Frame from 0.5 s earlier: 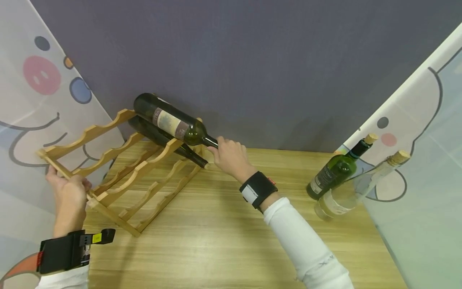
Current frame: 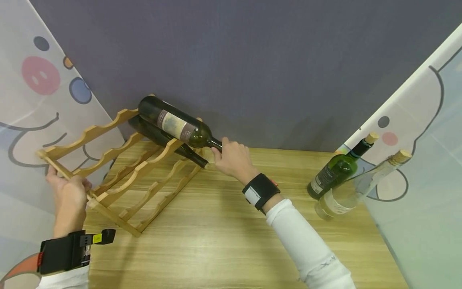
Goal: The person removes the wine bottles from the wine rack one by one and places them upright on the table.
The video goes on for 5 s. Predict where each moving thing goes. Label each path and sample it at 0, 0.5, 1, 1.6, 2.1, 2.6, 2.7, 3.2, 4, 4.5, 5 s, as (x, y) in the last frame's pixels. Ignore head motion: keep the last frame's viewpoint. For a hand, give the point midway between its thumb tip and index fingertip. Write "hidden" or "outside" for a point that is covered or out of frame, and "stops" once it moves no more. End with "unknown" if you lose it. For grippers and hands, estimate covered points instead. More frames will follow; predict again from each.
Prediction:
dark wine bottle with cream and maroon label: (182, 127) (190, 132) (196, 135) (200, 134) (207, 129) (223, 127) (228, 126) (247, 126) (263, 137) (268, 149) (270, 155)
right hand: (216, 151) (223, 156) (229, 162) (235, 162) (241, 158) (256, 158) (260, 157) (278, 159) (292, 165) (296, 174) (297, 178)

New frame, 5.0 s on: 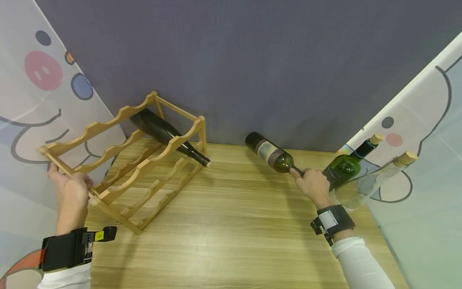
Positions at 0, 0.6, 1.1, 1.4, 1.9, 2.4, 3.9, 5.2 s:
dark wine bottle with cream and maroon label: (273, 155) (274, 160) (273, 163) (273, 164) (274, 164) (276, 161) (267, 168) (268, 169)
right hand: (300, 178) (300, 183) (299, 186) (299, 186) (301, 178) (305, 160) (265, 176) (272, 163)

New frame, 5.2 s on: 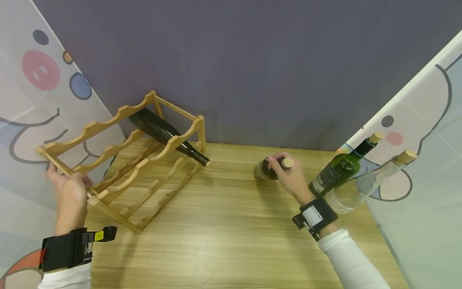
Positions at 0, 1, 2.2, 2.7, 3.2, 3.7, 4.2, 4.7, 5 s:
dark wine bottle with cream and maroon label: (267, 169) (263, 177) (258, 187) (258, 187) (259, 186) (258, 186) (263, 180) (271, 174) (273, 173)
right hand: (271, 163) (265, 160) (257, 165) (256, 167) (258, 168) (258, 166) (266, 160) (275, 154) (277, 153)

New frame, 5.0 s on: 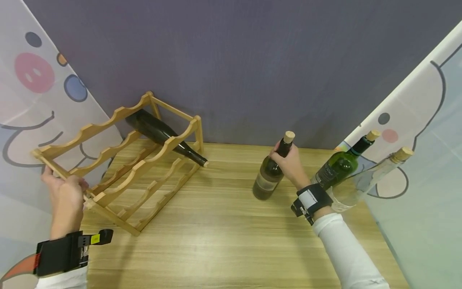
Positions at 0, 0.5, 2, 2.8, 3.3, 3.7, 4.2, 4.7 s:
dark wine bottle with cream and maroon label: (271, 173) (278, 168) (295, 163) (305, 164) (308, 164) stops
right hand: (274, 153) (283, 148) (305, 141) (317, 138) (322, 138) (324, 138) (325, 140) (341, 127)

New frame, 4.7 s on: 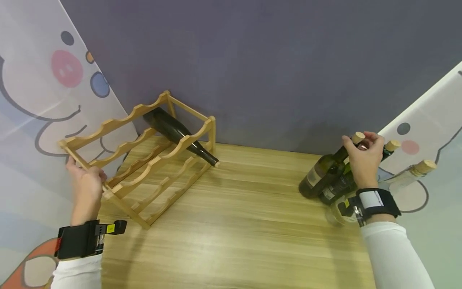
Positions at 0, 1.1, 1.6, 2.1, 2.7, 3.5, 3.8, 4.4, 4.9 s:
right hand: (358, 135) (293, 98) (239, 121) (220, 150) (206, 165) (212, 163) (215, 165) (217, 169) (218, 168)

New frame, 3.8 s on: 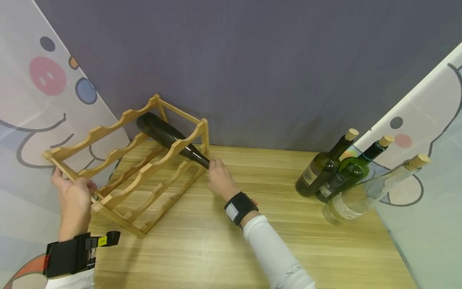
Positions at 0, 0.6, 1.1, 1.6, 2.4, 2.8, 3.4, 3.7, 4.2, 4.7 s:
tapered dark green wine bottle: (173, 138) (174, 140) (176, 140) (177, 141) (180, 141) (183, 143) (183, 143) (184, 145) (189, 147) (195, 150)
right hand: (210, 168) (211, 172) (213, 171) (209, 170) (214, 175) (215, 174) (213, 168) (217, 170) (219, 175) (227, 176)

